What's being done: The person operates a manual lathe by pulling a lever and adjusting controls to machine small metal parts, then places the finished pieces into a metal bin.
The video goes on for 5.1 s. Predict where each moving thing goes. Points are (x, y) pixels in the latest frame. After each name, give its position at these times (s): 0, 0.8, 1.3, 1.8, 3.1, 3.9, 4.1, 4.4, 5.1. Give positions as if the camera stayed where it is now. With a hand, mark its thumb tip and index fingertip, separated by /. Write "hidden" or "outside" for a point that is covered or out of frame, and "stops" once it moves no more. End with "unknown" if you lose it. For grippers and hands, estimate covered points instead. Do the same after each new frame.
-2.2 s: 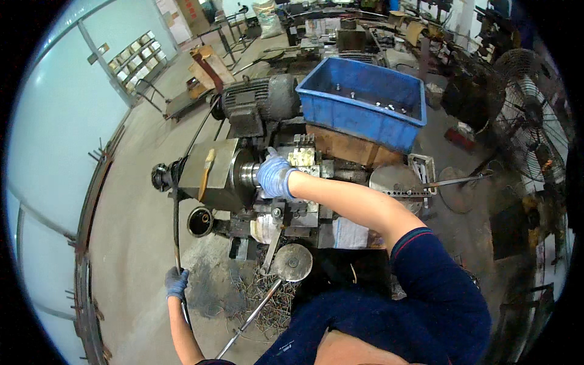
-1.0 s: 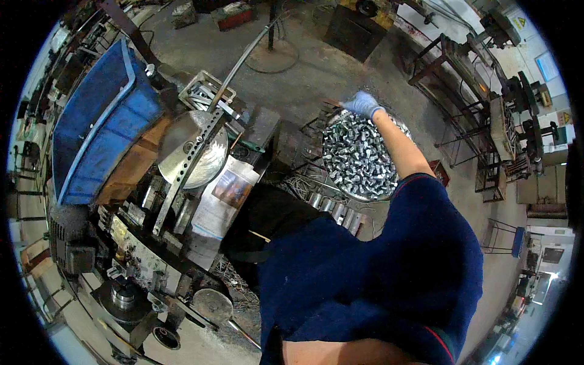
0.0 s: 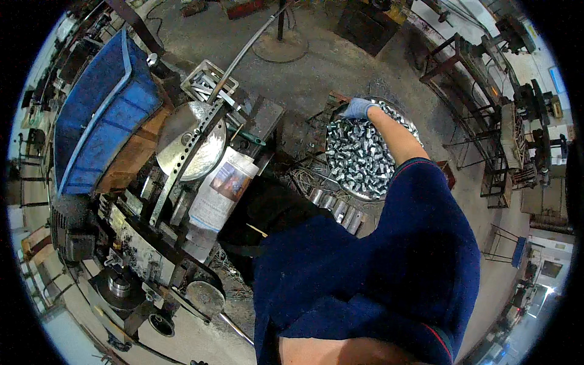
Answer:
long curved clamping lever: (137, 349) (171, 359) (183, 362) (182, 362) outside stops
long steel feed lever on large disc: (245, 51) (245, 51) (245, 51) (245, 51) (239, 59) (308, 104) (311, 108) (308, 108) (230, 63)
lathe tool carriage: (140, 245) (140, 245) (140, 245) (140, 245) (158, 222) (145, 247) stops
small metal part: hidden (179, 171) hidden hidden (127, 259) stops
left hand: (194, 363)/(200, 364) (202, 358)/(201, 359) (223, 361)/(221, 362) outside (201, 316)/(197, 315) (245, 307)/(242, 312) (244, 307)/(241, 311) (244, 308)/(239, 308) (211, 314)/(209, 310)
right hand: (342, 116)/(350, 111) (184, 188)/(176, 185) (144, 281)/(129, 265) (128, 294)/(121, 277) (243, 69)/(238, 47) (292, 108)/(305, 98) (293, 113)/(305, 101) (292, 110)/(302, 94) (247, 91)/(249, 64)

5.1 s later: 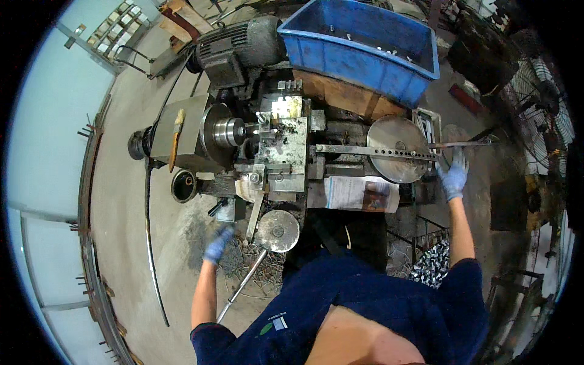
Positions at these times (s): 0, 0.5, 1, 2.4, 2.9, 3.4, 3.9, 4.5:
long curved clamping lever: (148, 228) (148, 228) (148, 228) (157, 201) (147, 183) (152, 172) (155, 197) (159, 193)
small metal part: (250, 130) (250, 130) (250, 130) (354, 37) hidden hidden hidden hidden
left hand: (234, 232)/(233, 227) (233, 206)/(227, 208) (217, 211)/(215, 209) (171, 229)/(171, 229) (160, 222)/(161, 226) (163, 220)/(162, 224) (164, 225)/(164, 231) (166, 225)/(163, 227)
right hand: (439, 165)/(457, 153) (429, 202)/(436, 201) (381, 139)/(388, 124) (348, 36)/(368, 42) (480, 141)/(480, 140) (457, 244)/(464, 247) (453, 245)/(460, 249) (453, 246)/(456, 246)

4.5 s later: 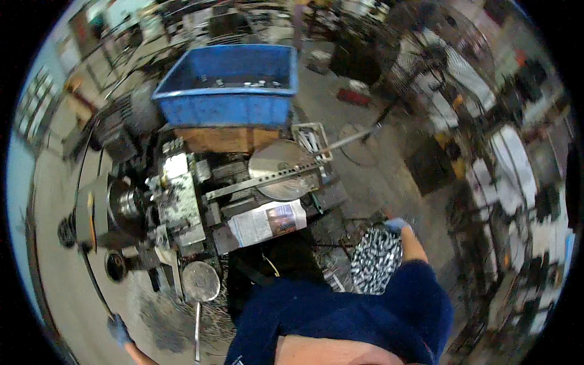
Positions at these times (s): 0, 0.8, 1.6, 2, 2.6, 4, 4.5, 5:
long curved clamping lever: (96, 287) (106, 302) (113, 316) (97, 318) (103, 325) stops
long steel feed lever on large disc: (347, 141) (347, 141) (347, 141) (347, 141) (347, 141) (366, 200) (367, 206) (346, 136)
small black switch handle: hidden hidden hidden hidden (146, 296) (150, 284) stops
small metal part: hidden (168, 191) hidden hidden (149, 200) stops
left hand: (115, 317)/(114, 320) (125, 326)/(120, 326) (136, 341)/(134, 343) (110, 344)/(108, 342) (145, 293)/(142, 290) (208, 322)/(204, 322) (207, 320)/(201, 319) (212, 322)/(205, 322)
right hand: (381, 226)/(384, 224) (181, 233)/(169, 209) (133, 225)/(136, 207) (136, 217)/(141, 204) (185, 187)/(189, 168) (350, 197)/(361, 195) (348, 201)/(360, 197) (337, 138)/(345, 125)

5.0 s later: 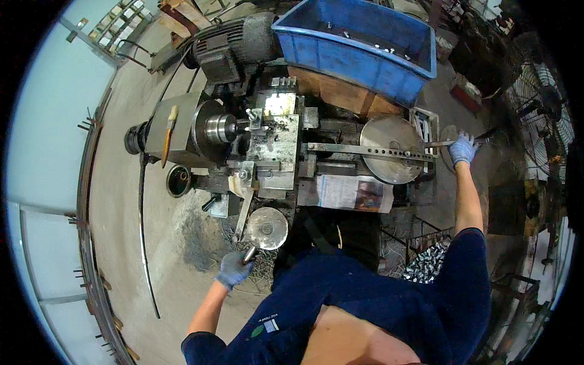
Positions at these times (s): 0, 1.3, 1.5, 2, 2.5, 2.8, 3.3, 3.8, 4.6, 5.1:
long curved clamping lever: (142, 226) (142, 226) (144, 226) (155, 218) (152, 211) (154, 218) (151, 227) (145, 205) (146, 199) (151, 208)
chrome feed lever on small disc: (240, 266) (234, 282) stops
left hand: (256, 265)/(249, 262) (210, 212)/(207, 212) (161, 208)/(159, 205) (167, 244)/(165, 251) (164, 229)/(164, 232) (170, 225)/(170, 228) (168, 226)/(166, 226) (162, 222)/(166, 221) (156, 218)/(155, 220) (162, 223)/(161, 222)
right hand: (450, 141)/(461, 131) (362, 143)/(368, 130) (254, 151)/(261, 125) (232, 157)/(231, 137) (228, 133)/(245, 114) (359, 39)/(370, 37) (389, 24)/(392, 25) (499, 190)/(502, 196) (437, 250)/(443, 250) (438, 248)/(447, 245)

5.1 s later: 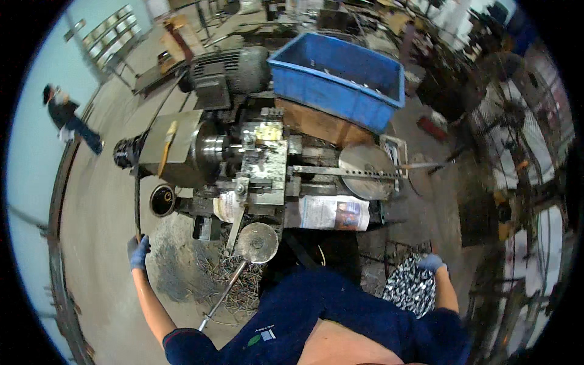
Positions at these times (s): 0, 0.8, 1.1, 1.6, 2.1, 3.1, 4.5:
long curved clamping lever: (138, 219) (130, 260) (130, 260) (130, 260) (140, 235) (141, 237) (122, 224)
small metal part: hidden (284, 189) (275, 193) (250, 197) (241, 176) (229, 148) hidden
left hand: (146, 237)/(145, 236) (278, 187)/(292, 192) (279, 195)/(277, 203) (241, 202)/(241, 203) (148, 259)/(144, 262) (151, 260)/(148, 265) (124, 250)/(121, 249)
right hand: (416, 262)/(424, 260) (291, 226)/(286, 202) (283, 235)/(279, 210) (265, 224)/(260, 205) (235, 168)/(246, 145) (227, 149)/(239, 140) (207, 150)/(220, 140)

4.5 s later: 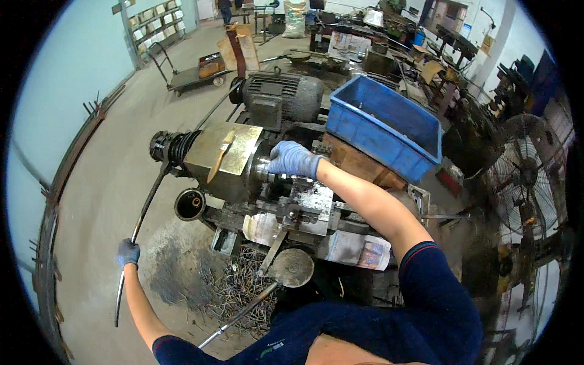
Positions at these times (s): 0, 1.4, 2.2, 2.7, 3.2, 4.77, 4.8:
long curved clamping lever: (141, 217) (152, 237) (152, 237) (152, 237) (152, 237) (163, 231) (161, 230)
chrome feed lever on small disc: (239, 315) (256, 310) (271, 297) (274, 309) stops
long steel feed lever on large disc: (447, 217) (452, 227) (442, 278) (457, 243) (457, 217) stops
left hand: (135, 243)/(130, 241) (265, 295)/(259, 284) (264, 297)/(256, 293) (220, 264)/(219, 263) (226, 237)/(219, 233) (164, 253)/(162, 255) (163, 252)/(161, 254)
right hand: (262, 169)/(273, 163) (442, 231)/(451, 224) (428, 275)/(435, 279) (441, 240)/(450, 238) (418, 244)/(431, 237) (285, 180)/(295, 165) (293, 167)/(304, 153)

